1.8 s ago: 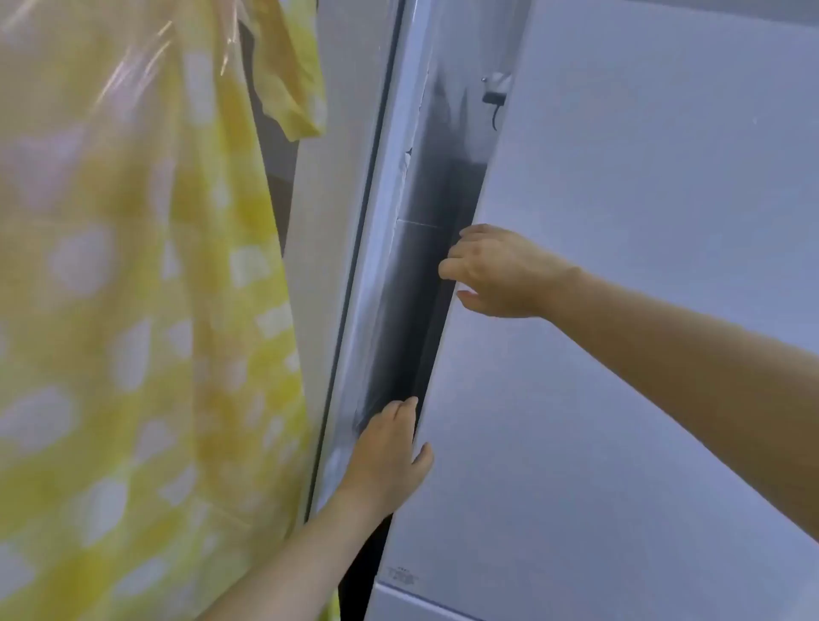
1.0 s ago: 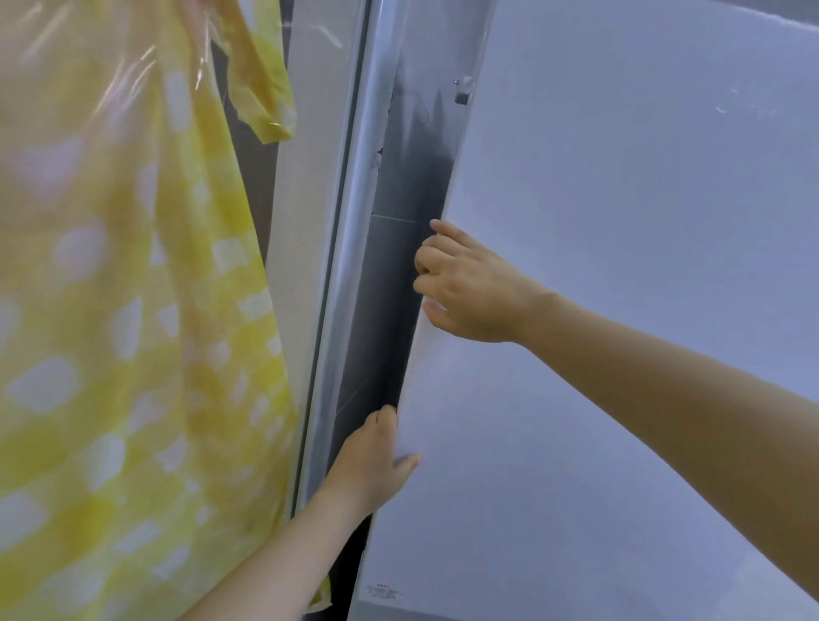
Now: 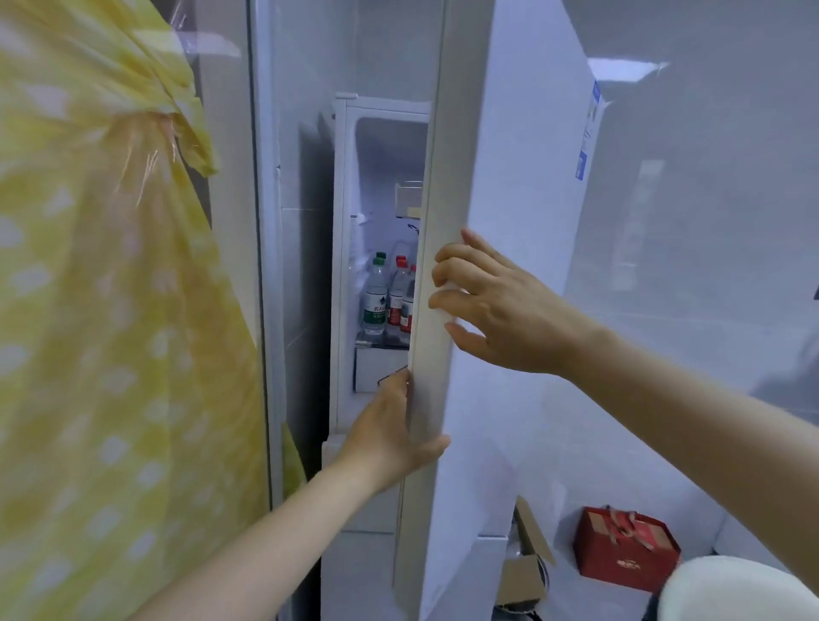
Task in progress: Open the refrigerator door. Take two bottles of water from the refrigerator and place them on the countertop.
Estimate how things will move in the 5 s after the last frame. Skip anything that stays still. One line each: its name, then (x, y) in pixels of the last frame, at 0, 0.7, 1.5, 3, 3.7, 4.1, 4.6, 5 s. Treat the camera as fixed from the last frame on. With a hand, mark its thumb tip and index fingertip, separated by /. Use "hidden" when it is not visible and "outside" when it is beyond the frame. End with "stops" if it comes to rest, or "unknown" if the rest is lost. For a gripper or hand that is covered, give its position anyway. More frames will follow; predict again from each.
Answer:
white refrigerator door: (499, 282) (627, 320) (766, 328) (676, 308) stops
left hand: (459, 432)/(429, 376) (626, 513)/(595, 438) (793, 522)/(770, 474) (503, 460)/(504, 405) (397, 383)/(395, 356) (402, 344)/(401, 321) (404, 303)/(405, 292) (409, 314)/(405, 297)
right hand: (447, 316)/(443, 304) (683, 367)/(662, 355) outside (613, 448)/(606, 413) (468, 364)/(467, 338) (460, 326)/(459, 311) (452, 298)/(454, 285) (461, 310)/(466, 302)

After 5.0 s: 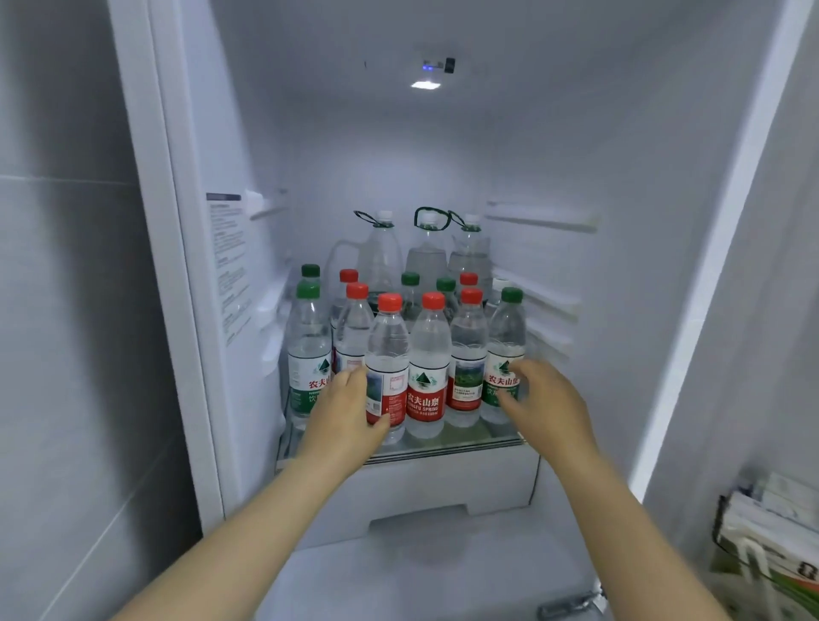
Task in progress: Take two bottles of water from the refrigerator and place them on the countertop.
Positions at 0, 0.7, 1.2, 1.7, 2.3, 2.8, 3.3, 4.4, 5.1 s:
red-capped water bottle: (388, 369) (386, 364) (385, 363) (387, 364) (397, 370) (470, 420) outside hidden hidden
green-capped water bottle: (504, 356) (504, 356) (504, 351) (510, 360) (518, 361) (645, 439) outside hidden hidden
left hand: (392, 408)/(376, 367) (403, 401)/(373, 368) (404, 394)/(370, 372) (408, 403)/(382, 383) (422, 423)/(394, 385) (487, 501)/(462, 432) outside unknown
right hand: (500, 387)/(503, 367) (491, 395)/(511, 375) (480, 387)/(500, 366) (484, 397)/(502, 381) (486, 406)/(509, 384) (582, 509)/(617, 481) outside unknown

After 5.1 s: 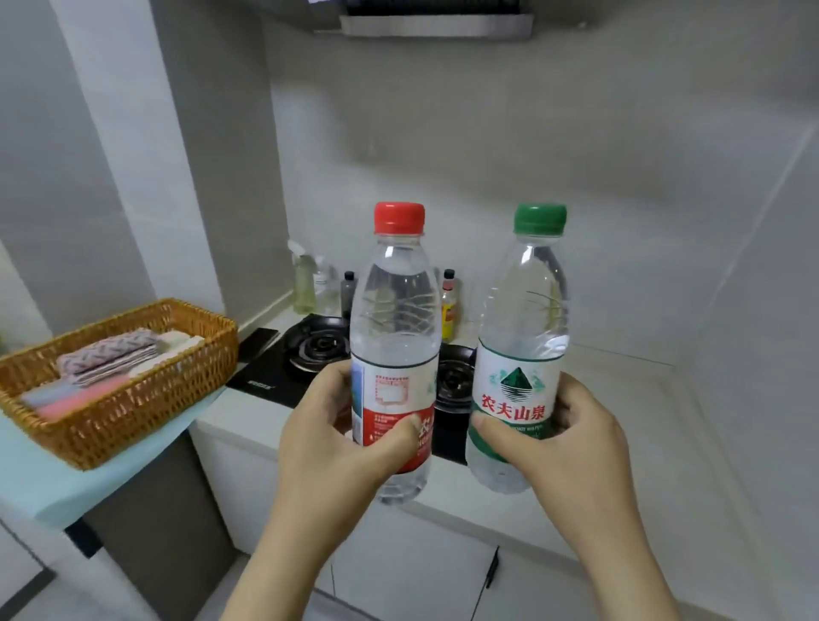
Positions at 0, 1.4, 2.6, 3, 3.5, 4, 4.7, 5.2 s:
red-capped water bottle: (395, 352) (664, 266) (635, 306) (619, 327) (613, 339) (609, 338) (612, 338) (625, 340)
green-capped water bottle: (520, 348) (730, 279) (692, 332) (677, 350) (674, 357) (668, 353) stops
left hand: (419, 428)/(400, 383) (673, 302)/(664, 279) (643, 336)/(637, 314) (630, 354)/(621, 332) (624, 363)/(612, 344) (620, 363)/(609, 342) (621, 362)/(612, 341) (633, 359)/(621, 342)
right hand: (469, 431)/(500, 391) (686, 317)/(711, 304) (667, 356)/(684, 348) (652, 371)/(671, 363) (650, 371)/(669, 368) (645, 364)/(668, 362) (646, 368)/(666, 367) (662, 395)/(667, 388)

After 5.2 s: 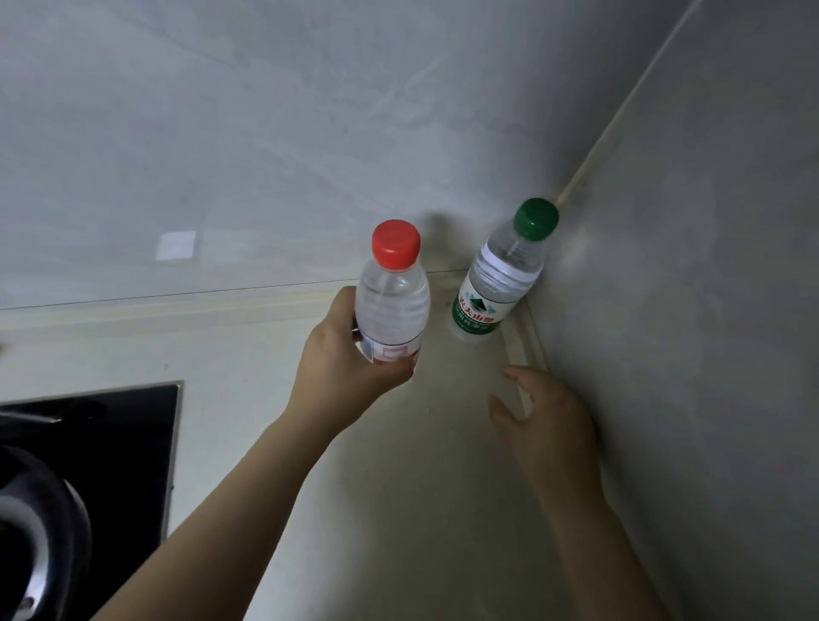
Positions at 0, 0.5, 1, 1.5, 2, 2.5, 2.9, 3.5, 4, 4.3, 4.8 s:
red-capped water bottle: (392, 301) (428, 287) (441, 273) (440, 281) (437, 298) (437, 298) (437, 298) hidden hidden hidden hidden
left hand: (419, 352)/(387, 301) (448, 328)/(418, 284) (457, 315)/(427, 273) (443, 338)/(413, 286) (345, 620)/(323, 486) unknown
right hand: (492, 403)/(501, 371) (499, 456)/(497, 422) (495, 442)/(495, 404) (503, 444)/(502, 398) outside/(485, 520) unknown

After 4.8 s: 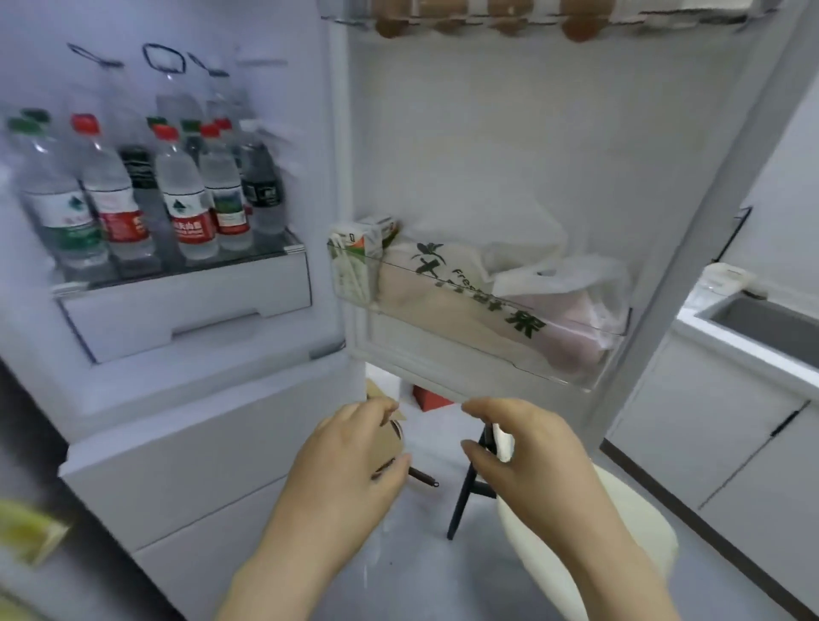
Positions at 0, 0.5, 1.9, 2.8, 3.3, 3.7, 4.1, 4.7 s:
red-capped water bottle with landscape label: (224, 188) (224, 188) (224, 188) (224, 188) (226, 186) (226, 187) (236, 186) (252, 176)
left hand: (409, 445)/(409, 400) (257, 387)/(243, 349) (190, 232)/(168, 207) (202, 193)/(173, 165) (202, 196)/(174, 168) (200, 189)/(172, 168) (193, 200)/(161, 169) (200, 213)/(177, 176)
right hand: (468, 444)/(458, 406) (309, 370)/(300, 343) (239, 231)/(240, 215) (227, 217)/(238, 196) (215, 219)/(222, 197) (215, 219)/(222, 199) (223, 220)/(229, 200) (228, 218)/(243, 198)

